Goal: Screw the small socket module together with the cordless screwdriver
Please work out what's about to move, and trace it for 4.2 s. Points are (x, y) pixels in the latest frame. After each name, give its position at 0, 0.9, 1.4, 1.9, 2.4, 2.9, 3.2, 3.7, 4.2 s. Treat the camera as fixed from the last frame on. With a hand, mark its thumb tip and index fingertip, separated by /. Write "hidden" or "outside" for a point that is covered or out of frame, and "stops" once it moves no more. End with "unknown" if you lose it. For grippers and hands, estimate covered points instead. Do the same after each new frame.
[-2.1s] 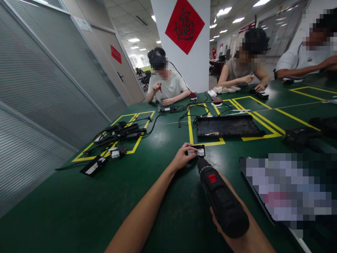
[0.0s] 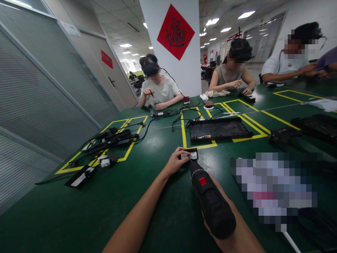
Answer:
right hand: (208, 194)/(208, 176) (207, 198)/(208, 176) (208, 194)/(208, 176) (206, 196)/(207, 175) (204, 200)/(207, 175) (205, 201)/(208, 175) (204, 199)/(207, 174) (205, 203)/(208, 174) (206, 202)/(208, 175)

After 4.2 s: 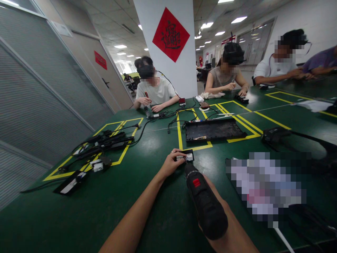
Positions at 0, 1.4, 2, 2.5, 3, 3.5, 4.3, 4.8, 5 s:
right hand: (201, 204)/(203, 176) (199, 209)/(205, 174) (199, 208)/(206, 173) (201, 205)/(205, 176) (199, 205)/(203, 176) (200, 209)/(209, 173) (205, 201)/(209, 172) (207, 214)/(207, 172) (206, 213)/(207, 172)

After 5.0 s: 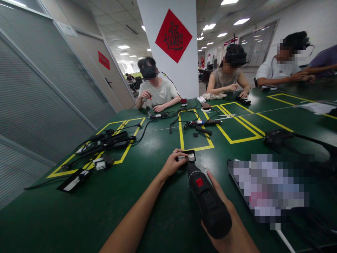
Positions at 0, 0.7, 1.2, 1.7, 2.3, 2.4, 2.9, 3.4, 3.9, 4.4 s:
right hand: (208, 213)/(210, 173) (206, 210)/(211, 173) (207, 212)/(210, 173) (206, 210)/(210, 173) (206, 209)/(209, 174) (206, 212)/(208, 175) (205, 197)/(206, 174) (206, 192)/(205, 176) (206, 199)/(206, 178) (204, 202)/(206, 176)

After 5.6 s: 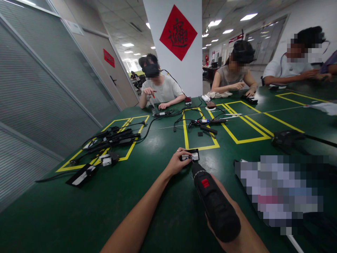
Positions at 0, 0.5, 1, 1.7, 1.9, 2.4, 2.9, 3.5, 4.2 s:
right hand: (212, 197)/(210, 175) (211, 201)/(214, 175) (219, 189)/(210, 175) (213, 195)/(206, 178) (212, 202)/(210, 175) (213, 196)/(210, 176) (211, 199)/(211, 175) (214, 194)/(213, 177) (212, 198)/(212, 176)

